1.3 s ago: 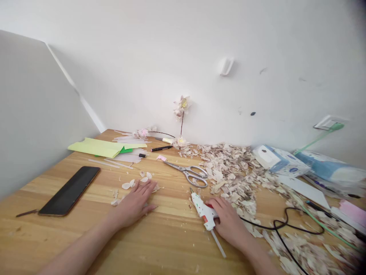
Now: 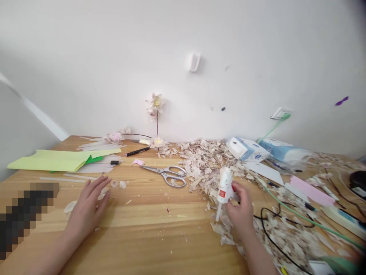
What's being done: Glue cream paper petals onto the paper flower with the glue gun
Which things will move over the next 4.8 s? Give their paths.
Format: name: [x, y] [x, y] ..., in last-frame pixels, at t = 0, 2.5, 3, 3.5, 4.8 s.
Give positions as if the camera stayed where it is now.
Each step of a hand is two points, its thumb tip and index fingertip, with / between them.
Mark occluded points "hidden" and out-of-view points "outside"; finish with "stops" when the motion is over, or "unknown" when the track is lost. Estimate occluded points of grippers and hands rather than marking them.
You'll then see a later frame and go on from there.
white hot glue gun: [225, 187] [257, 184] [250, 184] [251, 187] [251, 187]
right hand: [227, 196]/[228, 185] [251, 186]/[254, 185] [247, 189]/[251, 185] [232, 182]/[237, 169] [237, 231]/[233, 221]

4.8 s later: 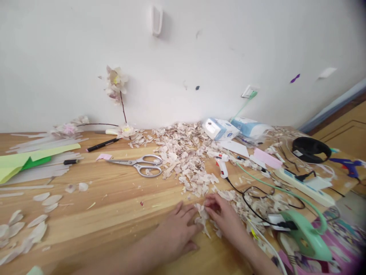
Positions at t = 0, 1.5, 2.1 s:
silver scissors: [137, 163] [137, 163] [138, 172]
cream paper petal: [201, 213] [128, 161] [127, 163]
left hand: [200, 253]/[205, 228] [129, 161]/[125, 156] [120, 163]/[123, 150]
right hand: [208, 208]/[205, 199] [196, 199]/[185, 191] [144, 168]/[146, 163]

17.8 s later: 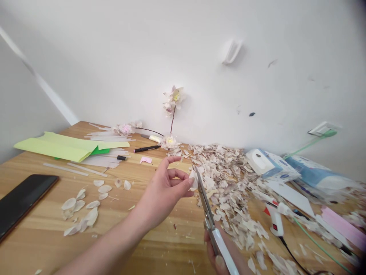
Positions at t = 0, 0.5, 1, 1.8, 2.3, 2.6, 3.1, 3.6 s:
silver scissors: hidden [210, 223] [227, 204] [239, 204] [233, 205] [234, 206] [239, 206] [235, 207]
cream paper petal: [193, 180] [193, 181] [197, 190] [206, 207] [203, 210] [202, 209] [205, 207] [203, 206]
left hand: [195, 176]/[182, 159] [194, 176]/[182, 159] [200, 194]/[191, 167] [212, 207]/[201, 185] [209, 206]/[199, 187] [207, 206]/[199, 184] [208, 207]/[199, 185] [206, 199]/[197, 183]

